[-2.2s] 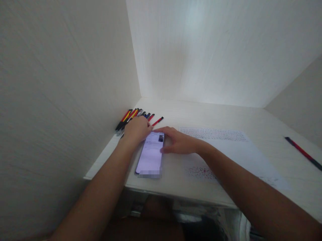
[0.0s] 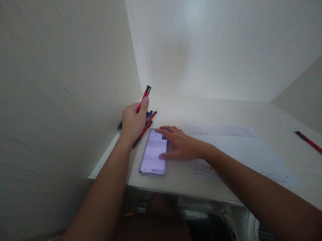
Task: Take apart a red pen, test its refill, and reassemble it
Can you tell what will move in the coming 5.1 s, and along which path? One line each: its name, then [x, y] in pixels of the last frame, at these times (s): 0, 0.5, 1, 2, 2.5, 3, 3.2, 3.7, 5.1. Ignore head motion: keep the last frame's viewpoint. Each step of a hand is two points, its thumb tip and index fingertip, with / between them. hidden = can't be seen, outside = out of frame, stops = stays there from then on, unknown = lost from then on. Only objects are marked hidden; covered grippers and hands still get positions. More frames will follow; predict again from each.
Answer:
red pen barrel: [144, 96] [136, 101] [137, 106] hidden hidden hidden hidden [158, 124] [100, 126]
black pen clicker cap with clip: [148, 88] [136, 93] [138, 99] hidden hidden hidden [133, 99] [166, 121] [204, 147]
left hand: [147, 99]/[143, 116] [140, 102]/[143, 101] [143, 101]/[146, 106] [136, 97]/[140, 110] [135, 95]/[137, 107] unknown
right hand: [159, 159]/[153, 130] [159, 154]/[153, 130] [160, 151]/[153, 130] [155, 163]/[153, 130] unknown

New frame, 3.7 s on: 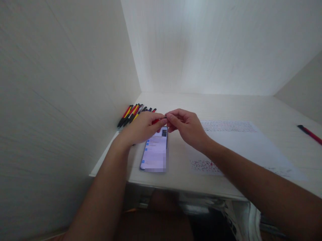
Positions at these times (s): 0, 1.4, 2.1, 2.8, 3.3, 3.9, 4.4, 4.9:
red pen barrel: [157, 121] [97, 123] [83, 125] [84, 124] [85, 125] [87, 127] [84, 124] [83, 125]
black pen clicker cap with clip: [166, 118] [205, 140] stops
left hand: [168, 121]/[163, 131] [76, 97]/[83, 102] [58, 108]/[60, 109] [58, 107]/[61, 110] [60, 109]/[62, 111] [65, 111]/[57, 117] [55, 108]/[59, 109] [54, 114]/[56, 111]
right hand: [168, 114]/[165, 117] [177, 118]/[183, 122] [173, 122]/[175, 126] [162, 150]/[157, 125] stops

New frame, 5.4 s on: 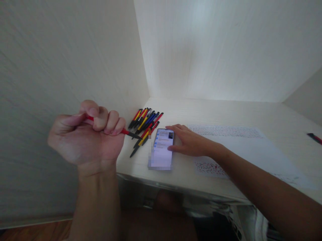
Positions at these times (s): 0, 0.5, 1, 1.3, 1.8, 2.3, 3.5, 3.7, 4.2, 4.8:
red pen barrel: [107, 125] [107, 124] [108, 124] [111, 123] [117, 120] [121, 118] [123, 120] [125, 116] [140, 120] [189, 105]
black pen grip tip: [135, 136] [135, 137] [134, 137] [133, 139] [136, 143] [138, 143] [136, 143] [143, 140] [166, 132] [214, 113]
left hand: [91, 111]/[94, 118] [85, 106]/[95, 109] [91, 108]/[96, 104] [103, 111]/[100, 105] [107, 103]/[107, 105] [110, 99]/[111, 102] [114, 102]/[114, 101] [111, 100]/[121, 103] [126, 103]/[122, 123] [173, 80]/[183, 102]
right hand: [169, 148]/[164, 128] [170, 145]/[165, 128] [170, 144]/[164, 128] [170, 143]/[164, 128] [168, 147]/[164, 129] [167, 151]/[164, 129] [167, 143]/[166, 125] [168, 142]/[166, 126] [168, 143]/[165, 128] [197, 103]/[188, 113]

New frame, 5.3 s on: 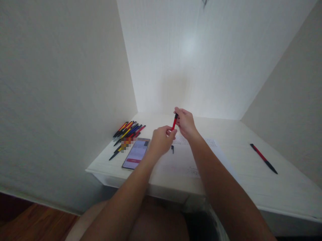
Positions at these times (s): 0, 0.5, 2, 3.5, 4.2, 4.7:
red pen barrel: [174, 125] [179, 138] [171, 143] [167, 145] [162, 143] [162, 143]
black pen grip tip: [177, 116] [180, 130] [177, 134] [181, 137] [186, 134] [187, 131]
left hand: [175, 130]/[175, 132] [183, 144]/[184, 148] [173, 146]/[174, 147] [168, 143]/[168, 151] [167, 143]/[163, 143] [166, 144]/[163, 143]

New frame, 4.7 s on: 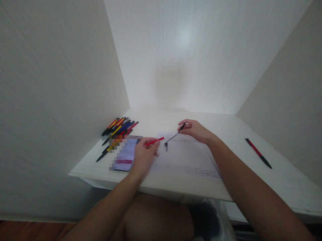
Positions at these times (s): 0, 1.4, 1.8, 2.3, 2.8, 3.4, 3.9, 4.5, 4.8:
red pen barrel: [155, 141] [156, 143] [160, 135] [173, 127] [183, 130] [199, 136] hidden hidden hidden
black pen grip tip: [182, 127] [173, 139] hidden hidden hidden [190, 131] [188, 130] [186, 133] [183, 132]
thin pen refill: [173, 137] [164, 142] [163, 146] [170, 144] [170, 144] [187, 148] stops
left hand: [160, 141]/[157, 141] [158, 143]/[155, 139] [158, 139]/[154, 134] [160, 148]/[162, 145] [159, 147]/[163, 147] [182, 156]/[183, 157] [180, 166]/[178, 169] [132, 145]/[138, 140] [132, 146]/[136, 138]
right hand: [180, 132]/[179, 127] [165, 144]/[163, 143] [164, 142]/[164, 143] [174, 135]/[175, 135] [189, 136]/[188, 136] [203, 138]/[204, 139] [190, 132]/[189, 133] [188, 134]/[190, 134] [185, 136]/[186, 137]

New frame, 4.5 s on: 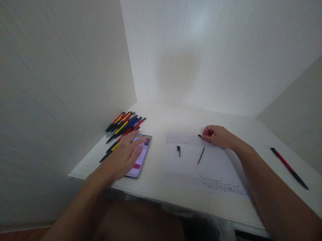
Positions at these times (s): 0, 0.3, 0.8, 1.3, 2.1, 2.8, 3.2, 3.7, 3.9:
thin pen refill: [201, 156] [201, 156] [202, 160] [200, 159] [202, 141] [204, 133] [206, 119] [197, 124] [199, 122]
left hand: [141, 147]/[146, 141] [141, 149]/[145, 139] [127, 145]/[133, 142] [184, 179]/[188, 179] [208, 179]/[207, 174] [208, 175]/[208, 162] [205, 174]/[202, 158] [207, 174]/[199, 154] [208, 171]/[202, 154]
right hand: [203, 137]/[205, 138] [201, 140]/[201, 141] [207, 159]/[201, 160] [208, 162]/[201, 160] [200, 141]/[203, 146] [202, 132]/[204, 137] [205, 118]/[203, 121] [195, 124]/[192, 124] [200, 122]/[196, 121]

